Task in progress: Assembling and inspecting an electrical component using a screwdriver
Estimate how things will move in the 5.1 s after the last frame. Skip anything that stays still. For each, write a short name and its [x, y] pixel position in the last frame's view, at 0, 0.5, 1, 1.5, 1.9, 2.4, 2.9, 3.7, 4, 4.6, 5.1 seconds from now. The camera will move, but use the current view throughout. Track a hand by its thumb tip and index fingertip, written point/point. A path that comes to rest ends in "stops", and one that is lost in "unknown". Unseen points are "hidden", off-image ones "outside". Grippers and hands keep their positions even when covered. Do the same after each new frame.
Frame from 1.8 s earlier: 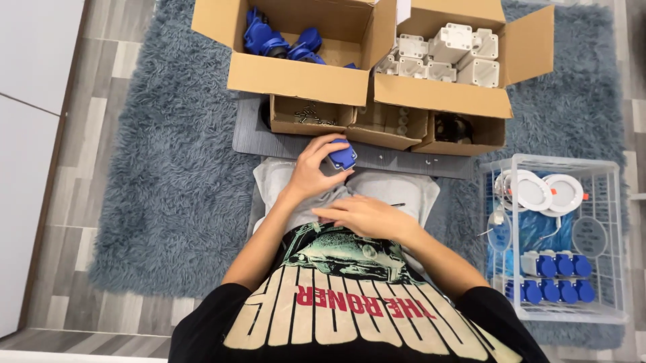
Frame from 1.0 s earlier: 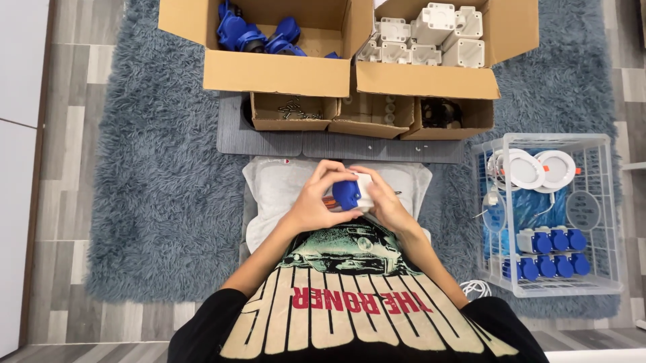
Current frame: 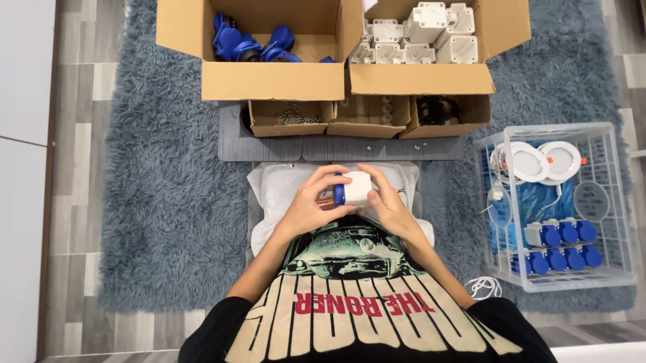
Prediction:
left hand: [353, 209]/[351, 180] [348, 203]/[344, 169] [350, 204]/[348, 173] [351, 208]/[343, 161] [353, 210]/[351, 172] [349, 194]/[345, 166] [357, 206]/[357, 179] [352, 204]/[345, 166] [353, 206]/[347, 166] [347, 193]/[344, 166] [353, 205]/[350, 178]
right hand: [366, 192]/[356, 165] [353, 208]/[361, 169] [357, 200]/[359, 166] [358, 200]/[362, 161] [359, 190]/[357, 164] [352, 207]/[353, 165] [363, 184]/[354, 163] [363, 189]/[356, 169] [363, 191]/[360, 159] [352, 205]/[362, 160] [362, 187]/[358, 157]

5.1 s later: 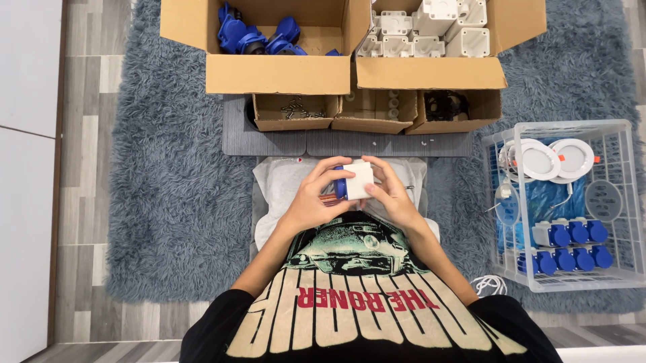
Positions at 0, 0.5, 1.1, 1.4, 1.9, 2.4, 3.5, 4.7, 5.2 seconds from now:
left hand: [357, 202]/[354, 176] [351, 192]/[349, 163] [357, 203]/[350, 164] [350, 190]/[347, 163] [355, 199]/[350, 170] [354, 198]/[346, 161] [349, 195]/[347, 162] [354, 199]/[345, 161] [347, 187]/[360, 176]
right hand: [366, 184]/[363, 154] [358, 206]/[364, 161] [365, 184]/[363, 159] [356, 200]/[362, 164] [375, 176]/[362, 157] [361, 196]/[369, 157] [360, 201]/[370, 158] [360, 201]/[376, 160] [353, 210]/[373, 170]

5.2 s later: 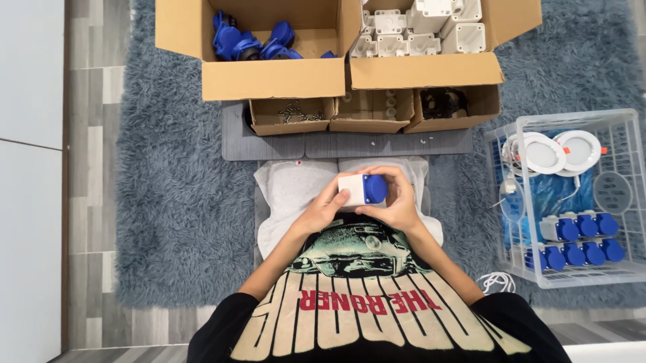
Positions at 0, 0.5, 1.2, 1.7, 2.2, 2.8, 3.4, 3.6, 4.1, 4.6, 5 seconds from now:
left hand: [346, 190]/[358, 178] [361, 206]/[351, 169] [348, 189]/[349, 160] [357, 203]/[348, 168] [354, 197]/[346, 162] [358, 204]/[353, 173] stops
right hand: [352, 212]/[371, 172] [362, 185]/[361, 158] [354, 204]/[361, 175] [357, 192]/[359, 158] [356, 203]/[365, 159] [372, 176]/[358, 162] [356, 200]/[359, 170] [356, 198]/[358, 166] [375, 175]/[360, 164] [371, 177]/[359, 163] [371, 178]/[359, 165]

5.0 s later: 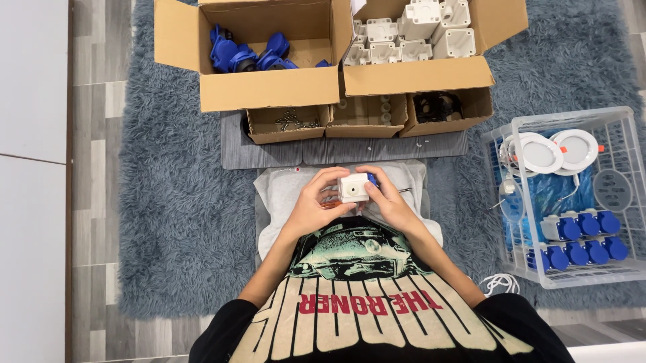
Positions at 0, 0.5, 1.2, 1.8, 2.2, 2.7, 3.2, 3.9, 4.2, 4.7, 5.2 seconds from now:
right hand: [369, 182]/[358, 169] [368, 181]/[358, 169] [368, 182]/[358, 169] [353, 206]/[354, 166] [353, 201]/[356, 165] stops

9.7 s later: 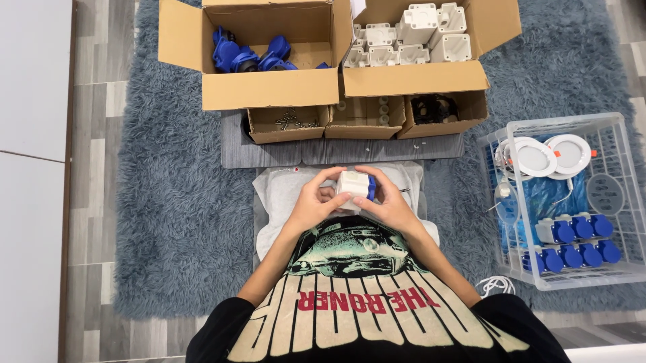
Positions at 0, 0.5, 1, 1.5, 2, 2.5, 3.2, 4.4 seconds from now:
white socket box with blue cap: [356, 188] [381, 185] [575, 177] [540, 233] [538, 236] [541, 238] [548, 241] [548, 241]
blue socket cover with black insert: [270, 61] [270, 61] [270, 61] [270, 61] [270, 61] hidden hidden [286, 171]
left hand: [348, 196]/[344, 167] [350, 202]/[346, 174] [355, 209]/[357, 186] [354, 211]/[353, 191] [350, 213]/[350, 194] [298, 92]/[298, 71] [297, 75]/[287, 54] [285, 198]/[281, 187]
right hand: [353, 202]/[356, 167] [375, 205]/[377, 171] [562, 186]/[585, 172] [526, 232]/[538, 224] [526, 234]/[538, 227] [530, 201]/[534, 204] [505, 191]/[514, 204] [454, 141]/[455, 128]

